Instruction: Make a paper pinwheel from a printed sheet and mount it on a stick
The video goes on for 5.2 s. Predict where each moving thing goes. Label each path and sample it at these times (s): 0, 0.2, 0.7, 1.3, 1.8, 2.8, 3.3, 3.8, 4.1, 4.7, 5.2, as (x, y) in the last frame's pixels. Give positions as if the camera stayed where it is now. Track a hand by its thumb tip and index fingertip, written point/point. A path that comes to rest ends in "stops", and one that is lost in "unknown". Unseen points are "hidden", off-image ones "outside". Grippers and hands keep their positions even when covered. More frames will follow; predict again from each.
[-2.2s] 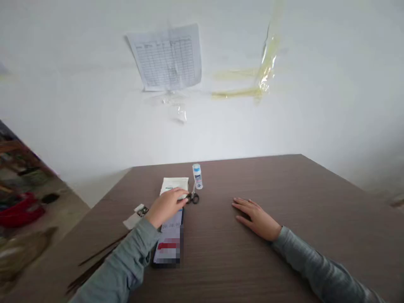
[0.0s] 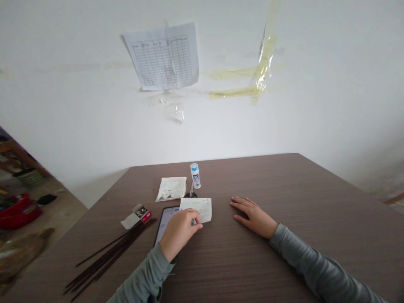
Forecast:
square printed paper sheet: (196, 210) (200, 211) (203, 211) (218, 216) (221, 218) (224, 220) (223, 219) (224, 220) (225, 219) (224, 219) (226, 223)
left hand: (196, 227)/(199, 229) (202, 230)/(206, 233) (204, 219)/(210, 212) (221, 229)/(224, 218) (214, 228)/(217, 215) (217, 231)/(211, 209) (212, 228)/(214, 208) (215, 228)/(215, 210) (214, 227)/(210, 209) (206, 222)/(217, 213) (209, 227)/(218, 215)
right hand: (232, 217)/(225, 205) (232, 218)/(225, 206) (233, 215)/(227, 206) (227, 222)/(219, 206) (231, 227)/(220, 211) (232, 225)/(225, 204) (234, 225)/(220, 204) (235, 227)/(223, 206) (233, 227)/(227, 203) (234, 229)/(226, 214) (233, 221)/(232, 226)

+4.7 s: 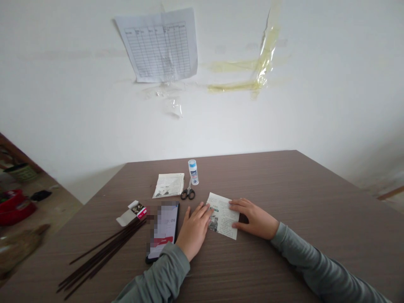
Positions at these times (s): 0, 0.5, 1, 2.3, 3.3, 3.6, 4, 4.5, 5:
left hand: (203, 218)/(215, 210) (207, 223)/(216, 211) (208, 223)/(216, 212) (214, 225)/(215, 219) (204, 215)/(212, 206) (205, 216)/(214, 215) (208, 216)/(214, 217) stops
right hand: (232, 225)/(224, 210) (231, 217)/(230, 222) (232, 220)/(230, 219) (238, 228)/(233, 221) (237, 208)/(228, 199) (236, 208)/(228, 208) (236, 210)/(228, 208) (235, 209)/(231, 210) (235, 209)/(231, 211)

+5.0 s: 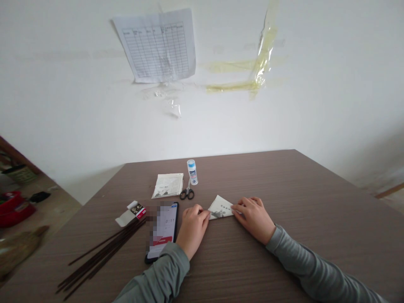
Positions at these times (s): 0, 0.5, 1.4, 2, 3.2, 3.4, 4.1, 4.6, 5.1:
left hand: (206, 214)/(211, 217) (205, 215)/(209, 218) (209, 216)/(218, 211) (214, 215)/(217, 212) (201, 222)/(209, 211) (196, 222)/(206, 209) (214, 219)/(212, 212) (201, 223)/(208, 210) (205, 215)/(212, 207)
right hand: (233, 209)/(229, 211) (234, 208)/(230, 211) (233, 210)/(226, 207) (225, 213)/(225, 211) (223, 215)/(225, 210) stops

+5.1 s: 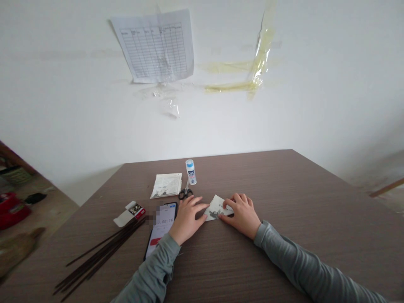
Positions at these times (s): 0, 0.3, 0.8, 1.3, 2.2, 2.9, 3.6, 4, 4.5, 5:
square printed paper sheet: (217, 209) (217, 208) (219, 208) (219, 209) (220, 210) (220, 209) (220, 210) (220, 211) (219, 208) (217, 200)
left hand: (203, 214)/(209, 206) (207, 217)/(211, 207) (208, 217)/(210, 208) (207, 217)/(210, 208) (207, 216)/(212, 211) (215, 219)/(214, 208) (196, 221)/(203, 213) (191, 221)/(200, 213) (208, 219)/(216, 210) (212, 209)/(215, 205)
right hand: (220, 214)/(222, 211) (219, 215)/(222, 210) (233, 211)/(231, 206) (244, 212)/(236, 201) (230, 213)/(226, 208) (228, 216)/(225, 205) (239, 215)/(233, 209) (246, 216)/(236, 211) (226, 217)/(219, 208) (219, 207)/(218, 200)

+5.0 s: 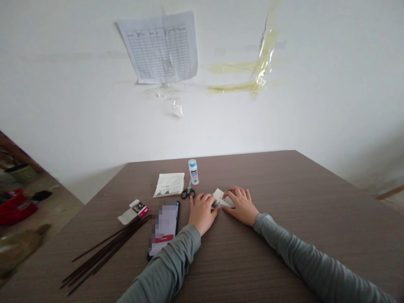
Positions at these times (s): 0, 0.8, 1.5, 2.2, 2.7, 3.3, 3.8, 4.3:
left hand: (215, 208)/(218, 205) (209, 208)/(214, 199) (198, 209)/(203, 203) (196, 208)/(203, 202) (203, 208)/(208, 201) (203, 208)/(207, 204) (203, 209)/(207, 204) (204, 211)/(209, 206)
right hand: (222, 207)/(221, 199) (227, 207)/(224, 199) (239, 205)/(235, 200) (243, 206)/(235, 200) (234, 206)/(231, 199) (238, 205)/(231, 201) (236, 203)/(233, 203) (236, 201)/(235, 204)

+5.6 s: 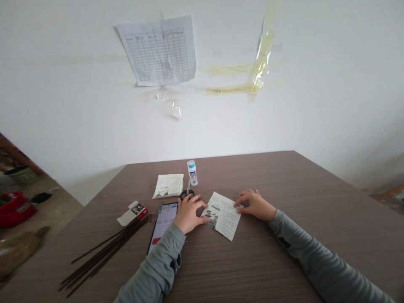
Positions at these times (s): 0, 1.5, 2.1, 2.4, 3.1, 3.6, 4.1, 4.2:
square printed paper sheet: (222, 214) (222, 205) (219, 207) stops
left hand: (208, 219)/(207, 208) (210, 217)/(214, 204) (202, 210)/(209, 204) (209, 216)/(214, 205) (211, 222)/(217, 208) (214, 229)/(215, 209) stops
right hand: (236, 212)/(232, 210) (234, 216)/(232, 209) (232, 213)/(225, 211) (231, 213)/(224, 211) (230, 216)/(222, 209) (229, 222)/(223, 210) stops

